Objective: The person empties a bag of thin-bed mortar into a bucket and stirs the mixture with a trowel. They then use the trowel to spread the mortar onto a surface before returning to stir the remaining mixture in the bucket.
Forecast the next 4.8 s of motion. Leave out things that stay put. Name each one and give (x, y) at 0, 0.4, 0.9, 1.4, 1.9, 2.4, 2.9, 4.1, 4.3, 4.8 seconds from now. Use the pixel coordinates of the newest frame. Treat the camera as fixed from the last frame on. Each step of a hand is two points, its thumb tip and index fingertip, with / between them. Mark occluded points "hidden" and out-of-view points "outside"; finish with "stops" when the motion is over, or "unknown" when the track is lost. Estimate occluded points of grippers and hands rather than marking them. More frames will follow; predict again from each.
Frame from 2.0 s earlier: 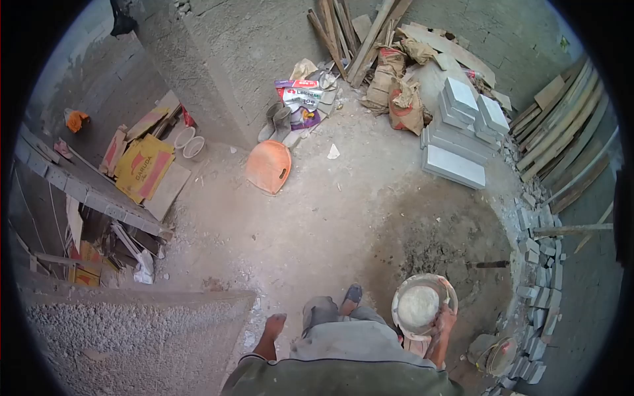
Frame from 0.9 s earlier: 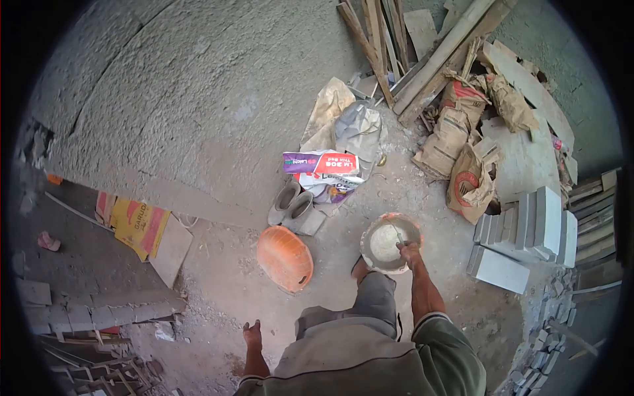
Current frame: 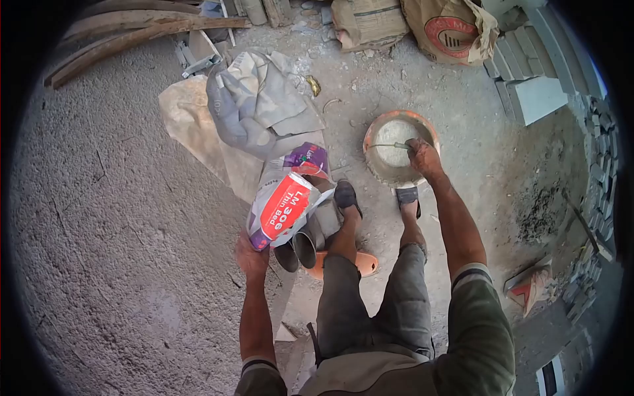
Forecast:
white, purple and red mortar bag: (289, 198) (285, 201) (294, 200) (319, 192) (328, 194) (385, 137) (520, 248) (446, 202) (444, 193) (429, 183)
left hand: (268, 241)/(245, 228) (249, 215)/(247, 214) (256, 200)/(258, 199) (278, 209)/(279, 203) (307, 344)/(320, 285) unknown
right hand: (411, 148)/(408, 150) (390, 235)/(393, 220) (322, 263)/(331, 240) (311, 272)/(342, 236) (352, 269)/(404, 239) (403, 289)/(406, 279) (444, 363)/(468, 324) (453, 227)/(444, 225) (461, 212)/(453, 211) (452, 176)/(446, 178)

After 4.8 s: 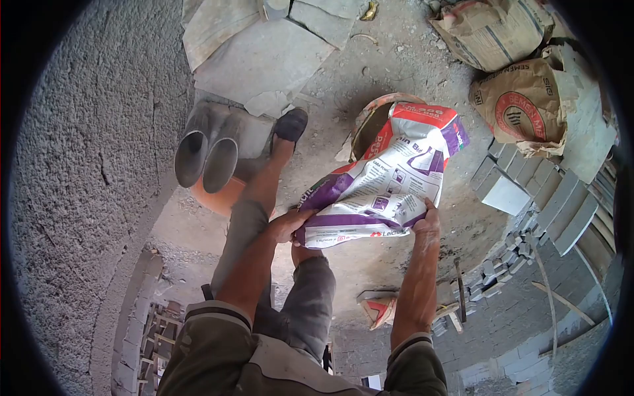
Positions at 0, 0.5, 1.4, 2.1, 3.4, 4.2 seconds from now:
white, purple and red mortar bag: (388, 180) (384, 167) (366, 160) (385, 195) (394, 219) (384, 180)
left hand: (316, 210)/(316, 223) (314, 198)/(313, 212) (302, 205)/(302, 207) (325, 231)/(324, 238) (345, 256)/(354, 255) (292, 207)/(295, 214)
right hand: (424, 197)/(415, 192) (407, 182)/(402, 178) (368, 193)/(359, 181) (378, 259)/(384, 254) (409, 283)/(415, 273) (367, 261)/(384, 251)

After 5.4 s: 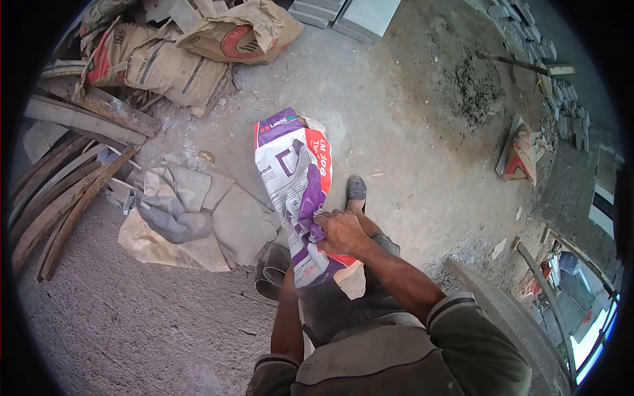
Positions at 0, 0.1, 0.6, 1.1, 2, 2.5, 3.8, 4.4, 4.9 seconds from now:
white, purple and red mortar bag: (297, 193) (293, 193) (292, 184) (316, 190) (313, 188) (297, 186) (284, 200) (288, 188) (277, 193)
left hand: (299, 258)/(310, 252) (301, 258)/(312, 252) (300, 249)/(310, 244) (306, 249)/(318, 245) (330, 240)/(335, 240) (317, 243)/(315, 234) (297, 243)/(288, 244) (300, 239)/(294, 242) (291, 245)/(279, 240)
right hand: (319, 242)/(316, 225) (316, 242)/(311, 225) (314, 232)/(309, 217) (361, 211)/(365, 199) (384, 195)/(384, 178) (369, 182)/(368, 167) (351, 170)/(353, 162) (355, 146)/(362, 142) (345, 155)/(351, 148)

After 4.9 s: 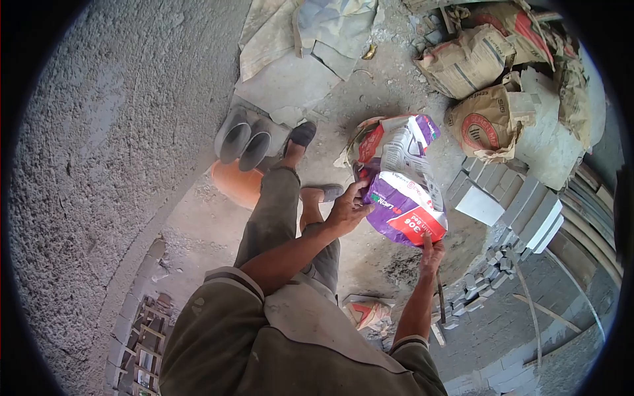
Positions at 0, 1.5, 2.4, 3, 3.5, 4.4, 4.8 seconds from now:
white, purple and red mortar bag: (402, 180) (414, 198) (415, 197) (428, 208) (428, 208) (401, 75) outside
left hand: (373, 204)/(367, 187) (380, 243)/(383, 230) (386, 249)/(391, 235) (403, 270)/(410, 255) (399, 265)/(407, 250) (288, 85)/(292, 68) (252, 11)/(237, 5)
right hand: (430, 232)/(429, 231) (455, 256)/(452, 253) (458, 261)/(454, 256) (463, 277)/(459, 273) (463, 270)/(461, 265) (458, 224)/(474, 221) (344, 177)/(359, 156)

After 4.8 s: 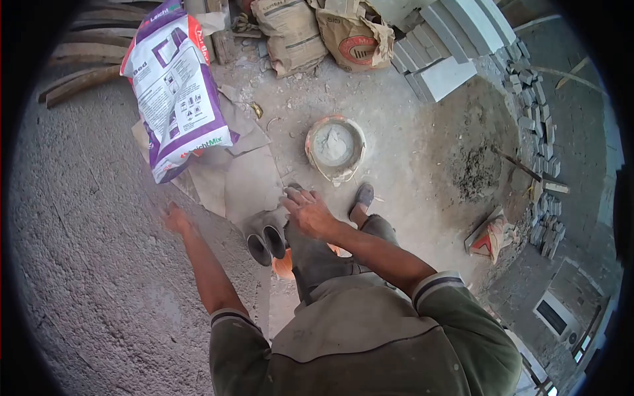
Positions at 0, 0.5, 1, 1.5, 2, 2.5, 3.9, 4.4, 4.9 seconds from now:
mortar-stained orange bucket: (335, 147) (335, 147) (335, 147) (335, 147) (335, 147) (335, 147) (389, 170) (477, 184) (493, 182)
torn scrap of bag paper: (335, 144) (335, 144) (326, 140) (335, 142) (328, 149) (327, 121) (332, 84) stops
left hand: (170, 203)/(162, 206) (306, 162)/(302, 163) (326, 139)/(318, 143) (339, 146)/(338, 150) (334, 151)/(332, 154) (343, 122)/(339, 125) (380, 142)/(371, 149) (483, 158)/(476, 160) (503, 164)/(499, 162)
right hand: (291, 216)/(283, 197) (384, 219)/(389, 212) (393, 221)/(400, 214) (390, 219)/(396, 215) (388, 219)/(394, 216) (388, 218)/(394, 216) (407, 190)/(406, 190) (483, 207)/(481, 208) (496, 201)/(493, 201)

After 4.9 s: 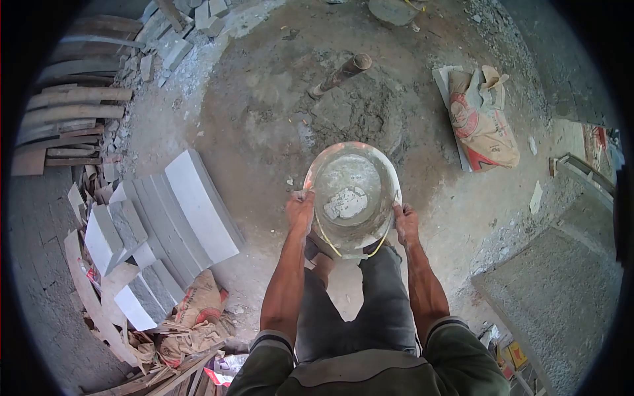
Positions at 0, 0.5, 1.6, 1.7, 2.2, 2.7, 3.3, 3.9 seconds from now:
mortar-stained orange bucket: (353, 198) (360, 170) (366, 159) (367, 159) (359, 176) (316, 251) (296, 297) (303, 297)
left hand: (312, 189)/(308, 196) (322, 158)/(315, 168) (331, 143)/(321, 154) (331, 141)/(323, 152) (323, 187)/(323, 197) (306, 277)/(312, 280) (295, 318)/(301, 318) (318, 321)/(317, 326)
right hand: (394, 201)/(392, 207) (398, 173)/(397, 181) (403, 161)/(402, 171) (404, 160)/(403, 171) (396, 168)/(399, 176) (335, 226)/(336, 220) (308, 279)/(309, 274) (368, 263)/(376, 259)

